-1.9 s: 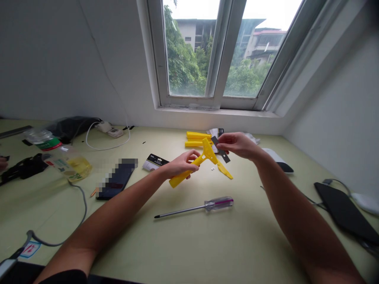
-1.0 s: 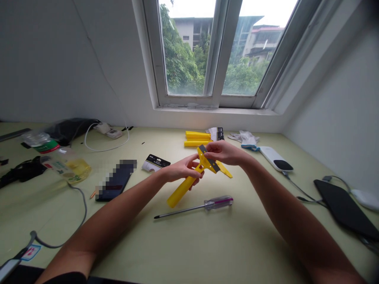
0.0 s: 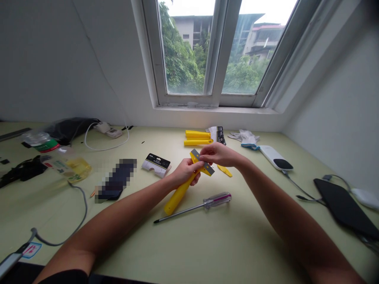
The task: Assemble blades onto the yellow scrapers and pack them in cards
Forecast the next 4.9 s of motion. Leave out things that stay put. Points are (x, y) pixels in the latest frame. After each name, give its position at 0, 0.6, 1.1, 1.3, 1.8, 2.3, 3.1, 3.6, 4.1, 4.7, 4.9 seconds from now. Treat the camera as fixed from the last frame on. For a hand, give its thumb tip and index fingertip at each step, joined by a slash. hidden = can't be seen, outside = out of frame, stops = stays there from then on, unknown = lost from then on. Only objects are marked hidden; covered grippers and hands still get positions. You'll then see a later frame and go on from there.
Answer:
yellow scraper handle: (185, 186) (178, 185) (178, 186) (178, 185) (178, 185) (177, 186) stops
metal scraper blade: (203, 162) (192, 158) (193, 159) (193, 159) (194, 160) (194, 161) hidden hidden hidden hidden hidden
yellow clamp plate: (225, 170) (223, 168) (225, 167) (225, 167) (219, 156) (216, 149) (195, 161) (195, 163) (195, 163) (197, 166) (198, 166)
left hand: (205, 161)/(205, 167) (194, 157)/(191, 165) (195, 158)/(193, 166) (195, 159)/(192, 167) (196, 160)/(194, 167) (195, 161)/(193, 167) (200, 166)/(196, 167) (200, 169)/(195, 168) (199, 164)/(196, 168) (200, 166)/(199, 170) (200, 167)/(198, 171)
right hand: (200, 159)/(202, 162) (221, 164)/(223, 160) (227, 169)/(223, 165) (226, 171)/(225, 166) (220, 159)/(218, 157) (218, 150)/(214, 151) (196, 161)/(198, 162) (195, 163)/(195, 158) (195, 163)/(193, 158) (198, 163)/(195, 163) (199, 163)/(197, 164)

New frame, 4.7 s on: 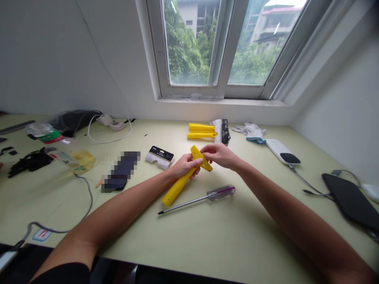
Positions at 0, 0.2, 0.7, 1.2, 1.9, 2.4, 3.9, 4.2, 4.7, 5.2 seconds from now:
yellow scraper handle: (182, 181) (182, 181) (182, 182) (180, 183) (181, 183) (184, 178) (185, 186) (185, 184) (198, 163) (198, 161)
metal scraper blade: hidden hidden (206, 158) (206, 159) (205, 159) (199, 152) (210, 165) (211, 165) (212, 158) (211, 158)
small silver nut: (216, 160) (216, 160) (216, 160) (216, 160) (216, 160) (216, 160) (200, 153) (202, 152) hidden hidden
left hand: (205, 159)/(203, 163) (205, 160)/(203, 164) (206, 162)/(204, 167) (205, 162)/(205, 168) (206, 164)/(204, 168) (199, 156)/(197, 160) (207, 165)/(203, 173) (207, 164)/(205, 167) (204, 168)/(207, 153) (202, 166)/(204, 154)
right hand: (202, 156)/(199, 157) (203, 156)/(201, 157) (202, 157)/(203, 158) (203, 158)/(205, 158) (202, 159)/(203, 160) (219, 157)/(215, 156) (198, 159)/(199, 151) (200, 157)/(200, 154) (203, 152)/(204, 151) (205, 149)/(202, 149)

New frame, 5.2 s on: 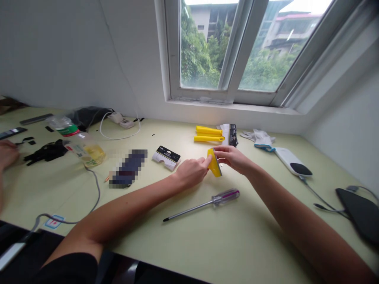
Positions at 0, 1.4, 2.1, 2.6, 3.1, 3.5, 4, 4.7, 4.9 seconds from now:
yellow scraper handle: (205, 164) (197, 157) (188, 165) (189, 164) (194, 160) (197, 162) (197, 161) (200, 163) (201, 163)
metal scraper blade: (217, 162) (211, 152) (203, 139) (208, 142) (218, 156) (221, 158) stops
yellow clamp plate: (214, 163) (207, 154) (201, 144) (205, 147) (213, 157) (216, 159) stops
left hand: (208, 169)/(211, 157) (204, 160)/(204, 150) (204, 155)/(200, 153) (206, 155)/(203, 157) (204, 160)/(209, 149) (208, 164)/(212, 150) (209, 164)/(212, 154) (212, 167)/(212, 157) (210, 166)/(215, 161)
right hand: (212, 152)/(209, 152) (278, 186)/(278, 189) (276, 186)/(274, 189) (263, 165)/(259, 166) (214, 151)/(219, 158) (216, 153)/(220, 160) (217, 153)/(223, 160) stops

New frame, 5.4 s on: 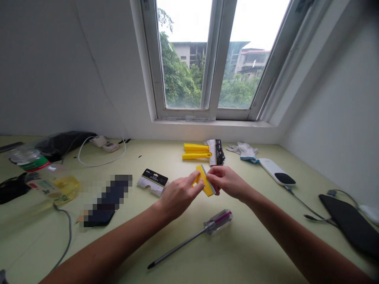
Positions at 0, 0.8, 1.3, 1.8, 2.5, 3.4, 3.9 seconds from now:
yellow scraper handle: (191, 185) (185, 177) (177, 195) (180, 200) (179, 203) (178, 199) (177, 199)
metal scraper blade: (208, 179) (195, 168) (192, 162) (193, 167) (194, 169) (190, 168) (190, 168)
yellow clamp plate: (204, 181) (193, 170) (191, 167) (192, 173) (193, 175) (189, 174) (189, 173)
screwdriver with clear purple handle: (198, 234) (198, 234) (198, 234) (198, 234) (198, 234) (244, 167) (228, 165)
small metal screw: hidden (265, 202) (259, 190) (201, 174) (201, 177) (195, 175) (196, 174)
left hand: (195, 187)/(201, 182) (186, 178)/(193, 170) (193, 175)/(193, 171) (196, 179)/(195, 175) (196, 181)/(195, 178) (190, 178)/(190, 173) (191, 179)/(191, 174)
right hand: (205, 175)/(207, 181) (268, 203)/(264, 201) (257, 189)/(257, 194) (202, 174)/(201, 176) (206, 174)/(207, 171) (260, 152)/(262, 150) (249, 156)/(258, 152)

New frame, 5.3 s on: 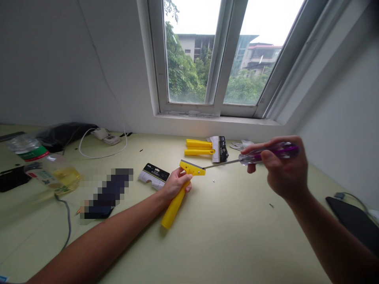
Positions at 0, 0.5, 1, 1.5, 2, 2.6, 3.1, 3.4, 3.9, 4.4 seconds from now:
screwdriver with clear purple handle: (243, 159) (243, 161) (244, 161) (236, 159) (238, 159) (234, 161) stops
right hand: (261, 151)/(272, 147) (262, 154)/(271, 149) (262, 154)/(272, 149) (248, 157)/(260, 133) (253, 152)/(254, 139) (251, 158)/(250, 137) (249, 159)/(247, 142) (248, 160)/(246, 142) (249, 156)/(247, 138) (249, 157)/(247, 145)

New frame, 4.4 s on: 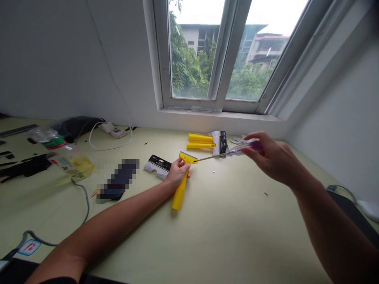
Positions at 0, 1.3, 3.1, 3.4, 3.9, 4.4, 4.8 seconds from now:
yellow scraper handle: (182, 181) (184, 182) (186, 170) (186, 169) (187, 171) (186, 171) (189, 176)
metal scraper blade: (189, 155) (190, 155) (195, 145) (196, 146) (197, 148) (196, 147) (200, 150)
yellow clamp plate: (188, 159) (189, 160) (194, 149) (194, 149) (195, 152) (195, 152) (198, 154)
screwdriver with clear purple handle: (231, 152) (253, 161) (211, 200) stops
small silver nut: (214, 172) (214, 172) (214, 172) (214, 172) (214, 170) (213, 168) (214, 159)
left hand: (192, 164)/(190, 161) (193, 164)/(191, 162) (192, 158)/(187, 154) (194, 157)/(186, 153) (196, 160)/(188, 155) (196, 163)/(195, 157) (200, 160)/(196, 161)
right hand: (243, 149)/(243, 138) (267, 164)/(266, 156) (235, 221)/(216, 223) (217, 171)/(214, 163) (219, 169)/(216, 171) (217, 171)/(214, 171) (216, 162)/(215, 163)

